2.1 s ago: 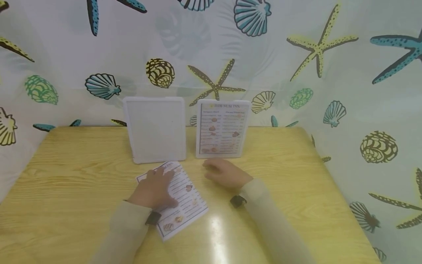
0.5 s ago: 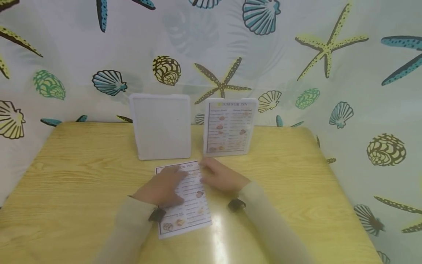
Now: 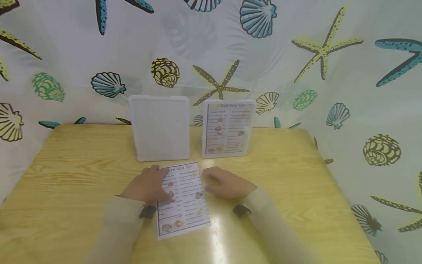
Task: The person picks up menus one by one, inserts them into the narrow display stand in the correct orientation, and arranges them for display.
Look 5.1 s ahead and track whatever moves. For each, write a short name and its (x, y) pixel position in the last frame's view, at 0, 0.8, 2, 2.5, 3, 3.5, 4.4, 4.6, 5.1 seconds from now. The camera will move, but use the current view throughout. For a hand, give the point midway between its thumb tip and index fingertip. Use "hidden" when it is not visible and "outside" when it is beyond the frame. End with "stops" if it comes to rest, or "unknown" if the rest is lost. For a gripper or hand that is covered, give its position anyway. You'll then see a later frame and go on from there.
Dim Sum Inn paper menu sheet: (182, 199) (184, 200) (185, 201) (186, 201) (186, 201) (187, 202) (193, 184) (194, 179) (195, 167)
left hand: (165, 179) (169, 180) (166, 174) (166, 175) (164, 175) (162, 176) (170, 161) (171, 154) (169, 161)
right hand: (194, 175) (194, 175) (197, 175) (197, 175) (197, 175) (197, 175) (203, 169) (203, 166) (205, 157)

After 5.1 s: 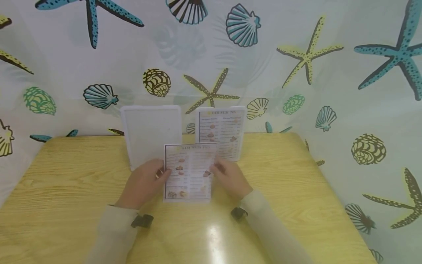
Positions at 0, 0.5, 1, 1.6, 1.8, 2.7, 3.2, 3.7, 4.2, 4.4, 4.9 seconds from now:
Dim Sum Inn paper menu sheet: (189, 174) (190, 167) (190, 161) (192, 154) (192, 154) (193, 147) (194, 143) (192, 139) (190, 146) (192, 148) (192, 170)
left hand: (162, 169) (163, 166) (163, 164) (165, 166) (164, 164) (166, 164) (166, 168) (166, 165) (163, 160) (163, 161) (166, 163)

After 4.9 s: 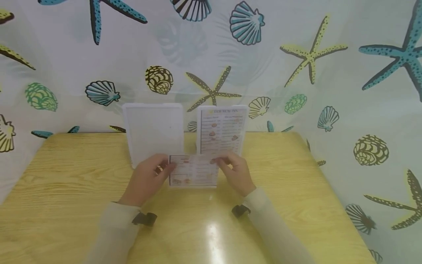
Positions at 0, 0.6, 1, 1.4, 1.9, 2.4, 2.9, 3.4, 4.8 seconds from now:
Dim Sum Inn paper menu sheet: (193, 168) (193, 168) (194, 167) (193, 161) (195, 154) (196, 154) (196, 156) (197, 155) (202, 150)
white-framed clear display stand: (156, 136) (156, 136) (156, 136) (156, 136) (156, 136) (156, 136) (155, 136) (155, 138) (162, 147)
left hand: (168, 161) (166, 159) (167, 161) (166, 160) (149, 149) (124, 144) (128, 153) (131, 157) (132, 150)
right hand: (203, 157) (204, 157) (205, 155) (204, 151) (205, 145) (206, 146) (206, 147) (207, 146) (211, 143)

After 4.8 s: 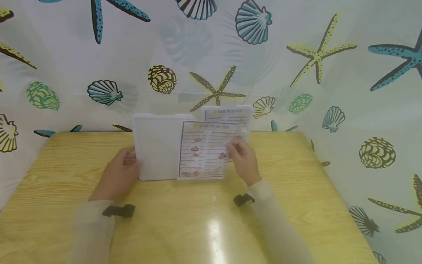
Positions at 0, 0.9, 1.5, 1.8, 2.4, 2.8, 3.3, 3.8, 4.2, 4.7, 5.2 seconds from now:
Dim Sum Inn paper menu sheet: (205, 151) (207, 149) (208, 147) (206, 141) (202, 123) (204, 123) (203, 121) (202, 117) (201, 112) (198, 102) (195, 84)
left hand: (135, 150) (134, 141) (135, 142) stops
right hand: (214, 144) (216, 143) (216, 142) (216, 139) (212, 122) (213, 120) (211, 117) (210, 115) (210, 111) (209, 102) (207, 86)

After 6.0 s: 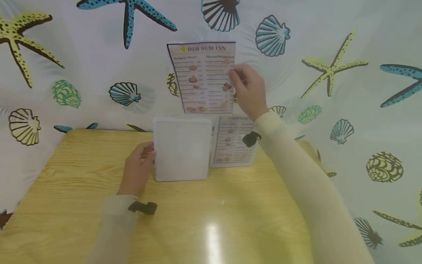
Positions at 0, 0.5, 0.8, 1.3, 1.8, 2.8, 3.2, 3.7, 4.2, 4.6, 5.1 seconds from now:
Dim Sum Inn paper menu sheet: (205, 79) (205, 77) (203, 81) (206, 79) (203, 80) (183, 91) (175, 101) (175, 101) (174, 101) (174, 101) (175, 105)
right hand: (216, 78) (215, 78) (213, 80) (214, 78) (210, 79) (198, 89) (191, 96) (188, 101) (181, 99) (181, 94) (182, 95)

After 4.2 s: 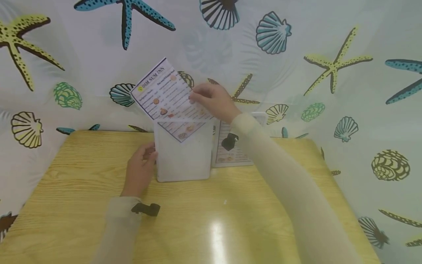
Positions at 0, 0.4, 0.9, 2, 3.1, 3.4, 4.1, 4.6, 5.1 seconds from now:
Dim Sum Inn paper menu sheet: (174, 101) (174, 102) (175, 105) (178, 96) (184, 99) (182, 104) (185, 115) (185, 121) (186, 124)
right hand: (181, 99) (181, 94) (181, 95) (190, 93) (195, 100) (195, 104) (199, 106) (197, 109) (196, 113)

